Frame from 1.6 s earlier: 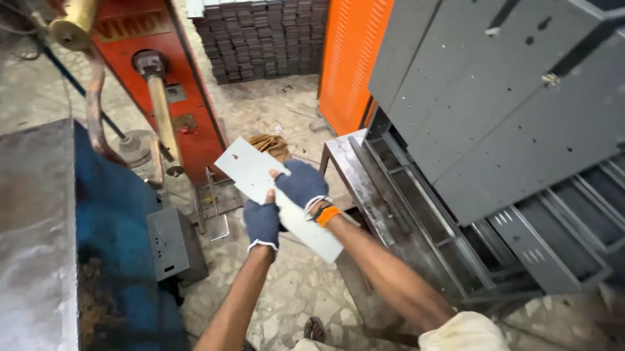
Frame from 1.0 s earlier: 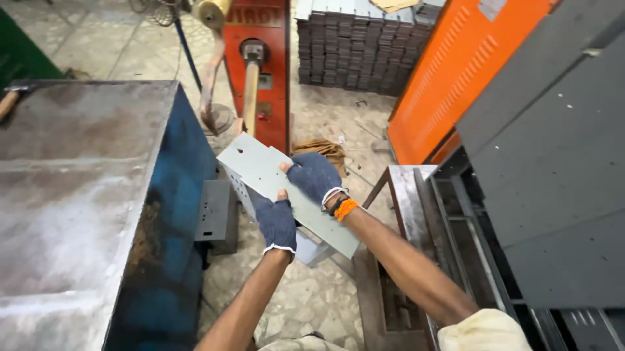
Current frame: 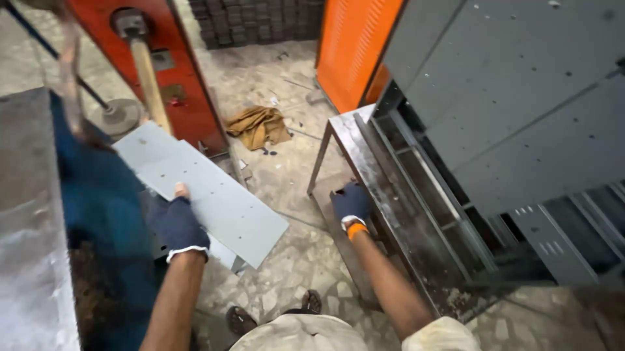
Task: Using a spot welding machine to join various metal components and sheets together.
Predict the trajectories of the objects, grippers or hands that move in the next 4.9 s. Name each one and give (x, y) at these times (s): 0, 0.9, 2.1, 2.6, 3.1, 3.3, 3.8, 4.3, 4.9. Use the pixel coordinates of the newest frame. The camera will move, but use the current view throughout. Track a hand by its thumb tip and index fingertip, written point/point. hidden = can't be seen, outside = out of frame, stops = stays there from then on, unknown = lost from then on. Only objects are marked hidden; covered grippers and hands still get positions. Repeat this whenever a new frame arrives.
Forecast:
small flat metal strip: hidden (260, 145) (125, 190) hidden hidden hidden hidden hidden hidden
left hand: (181, 186)/(173, 179) (176, 191)/(169, 188) (134, 188)/(139, 181) (123, 162)/(123, 151) (147, 162)/(142, 141) (154, 161)/(144, 141) (151, 160)/(144, 146) (152, 161)/(144, 144) (154, 160)/(113, 129)
right hand: (332, 194)/(345, 192) (273, 155)/(272, 153) (160, 200)/(189, 133) (175, 194)/(194, 139) (170, 193)/(189, 137) (170, 193)/(190, 139) (168, 192)/(189, 134) (168, 191)/(191, 138) (168, 194)/(193, 139)

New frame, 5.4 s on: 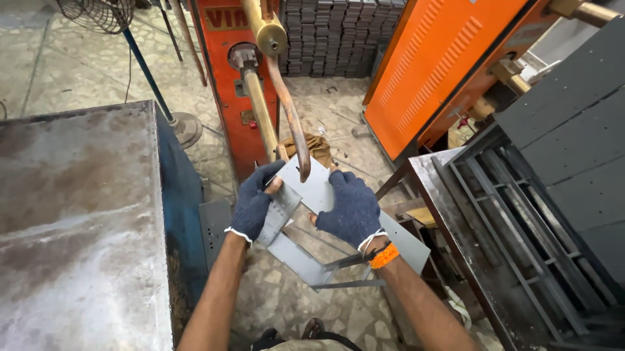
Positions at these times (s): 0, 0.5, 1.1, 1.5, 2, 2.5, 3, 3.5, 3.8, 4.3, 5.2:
gray sheet-metal frame with end panels: (334, 223) (335, 224) (341, 226) (340, 226) (343, 228) (348, 227) (349, 230) (348, 233) (344, 232) (345, 232) (350, 234)
small flat metal strip: (270, 181) (268, 179) (267, 183) (271, 180) (272, 184) (271, 187) (272, 192) (270, 196) (267, 196) (270, 191) (273, 189)
left hand: (283, 182)/(283, 165) (277, 177)/(271, 164) (275, 179)/(267, 171) (278, 180)/(271, 174) (278, 182)/(272, 179) (281, 185)/(280, 177) (280, 186)/(281, 178) (277, 190)/(277, 188) (276, 189)/(274, 187) (276, 186)/(275, 185) (282, 181)/(279, 191)
right hand: (312, 216)/(333, 171) (312, 216)/(333, 167) (314, 220)/(334, 169) (310, 222)/(336, 169) (311, 225)/(339, 171) (316, 224)/(339, 171) (319, 230)/(342, 172) (311, 228)/(338, 166) (306, 222)/(326, 166) stops

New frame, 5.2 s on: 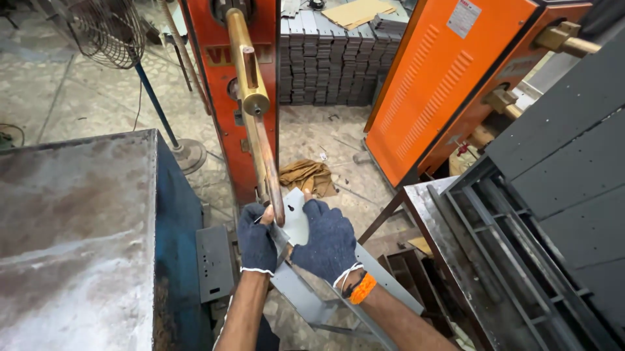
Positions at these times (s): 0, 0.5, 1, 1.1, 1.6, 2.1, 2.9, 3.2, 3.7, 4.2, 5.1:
gray sheet-metal frame with end panels: (334, 265) (335, 266) (336, 262) (336, 263) (337, 260) (336, 264) (336, 265) (335, 262) (337, 264) (336, 261) (326, 250)
left hand: (270, 209)/(267, 219) (273, 209)/(266, 217) (272, 216)/(271, 207) (272, 214)/(272, 207) (274, 211)/(272, 208) (289, 244)/(268, 205) (292, 231)/(271, 208) (293, 231)/(271, 207) (294, 232)/(272, 213) (292, 236)/(270, 210) (286, 224)/(263, 202)
right hand: (291, 248)/(310, 191) (292, 247)/(312, 191) (293, 242)/(308, 192) (294, 244)/(307, 196) (294, 243)/(306, 190) (292, 248)/(308, 191) (293, 249)/(309, 193) (294, 251)/(308, 192) (291, 249)/(308, 193) (293, 245)/(311, 184) (279, 232)/(300, 177)

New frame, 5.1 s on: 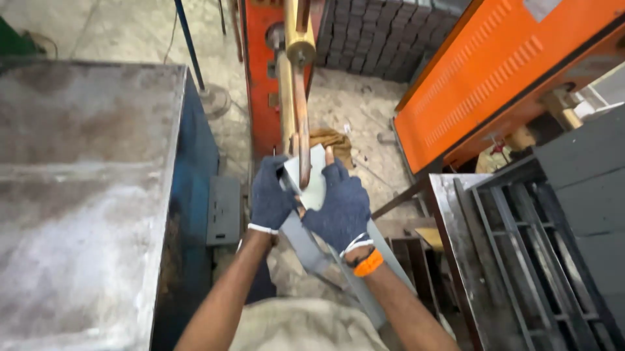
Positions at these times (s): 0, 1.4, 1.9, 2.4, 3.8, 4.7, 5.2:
gray sheet-metal frame with end panels: (342, 230) (365, 231) (365, 218) (366, 218) (345, 231) (362, 223) (363, 221)
left hand: (304, 196)/(285, 169) (320, 216)/(293, 188) (325, 214)/(294, 188) (325, 214)/(295, 192) (303, 207)/(269, 156) (318, 217)/(290, 187) (318, 211)/(290, 183)
right hand: (298, 203)/(331, 150) (327, 226)/(334, 164) (334, 220)/(330, 159) (338, 220)/(332, 161) (302, 213)/(328, 153) (328, 222)/(331, 158) (328, 218)/(330, 156)

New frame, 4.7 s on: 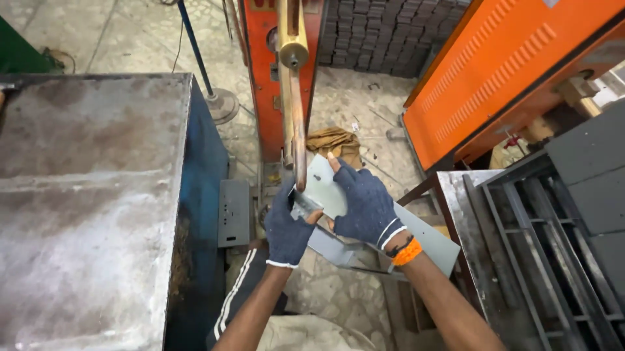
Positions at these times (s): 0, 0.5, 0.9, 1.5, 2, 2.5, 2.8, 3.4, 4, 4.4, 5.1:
gray sheet-metal frame with end panels: (365, 220) (367, 218) (362, 231) (321, 248) (341, 305) (351, 335) (343, 321) (377, 341) (326, 301) (257, 277) (278, 287)
small flat metal strip: hidden hidden hidden hidden hidden (272, 219) (281, 212) (297, 231) (317, 232) (356, 257) (311, 241)
left hand: (322, 215)/(293, 185) (322, 209)/(293, 180) (318, 208)/(293, 173) (310, 213)/(301, 174) (280, 249)/(290, 225) (264, 235)/(270, 234) (272, 228)/(282, 240) (290, 249)/(295, 254) (310, 255)/(315, 254) (352, 274)/(356, 260) (330, 263)/(332, 247)
right hand: (330, 220)/(332, 154) (330, 216)/(331, 153) (323, 218)/(334, 156) (314, 228)/(358, 182) (308, 287)/(359, 229) (323, 333)/(396, 262) (352, 347)/(444, 269) outside/(469, 286) (482, 345)/(559, 312) (333, 289)/(339, 281) (319, 286)/(325, 259)

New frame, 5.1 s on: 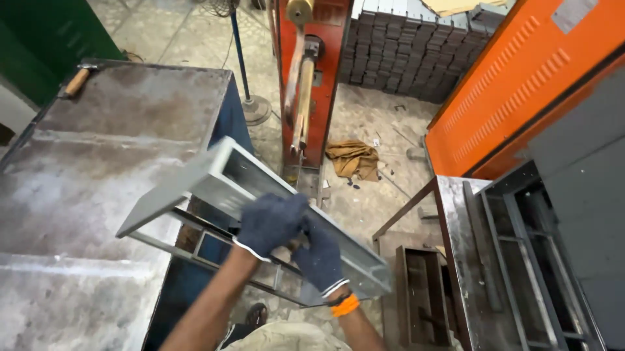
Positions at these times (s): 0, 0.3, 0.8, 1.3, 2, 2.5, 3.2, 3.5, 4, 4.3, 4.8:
gray sheet-metal frame with end panels: (254, 229) (255, 237) (267, 259) (235, 263) (241, 205) (253, 194) (254, 181) (256, 186) (259, 186) (257, 183) (258, 190)
small flat metal strip: (288, 198) (276, 193) (258, 185) (260, 172) (253, 129) (256, 123) (287, 171) (319, 149) (312, 142) (314, 143) hidden
left hand: (299, 214)/(301, 199) (303, 208)/(310, 187) (243, 187)/(244, 206) (247, 177)/(254, 196) (241, 134)/(247, 152) (245, 129)/(254, 147) (259, 160)/(259, 139) (270, 154)/(270, 141) (269, 153)/(268, 143) (270, 153)/(269, 144) (270, 153)/(265, 151)
right hand: (291, 241)/(301, 221) (310, 225)/(316, 235) (341, 214)/(342, 238) (309, 231)/(309, 217) (276, 189)/(307, 155) (283, 177)/(305, 146) (289, 171)/(291, 172) (322, 155)/(322, 152) (312, 144)/(313, 139) (310, 137)/(305, 138) (310, 135)/(300, 136)

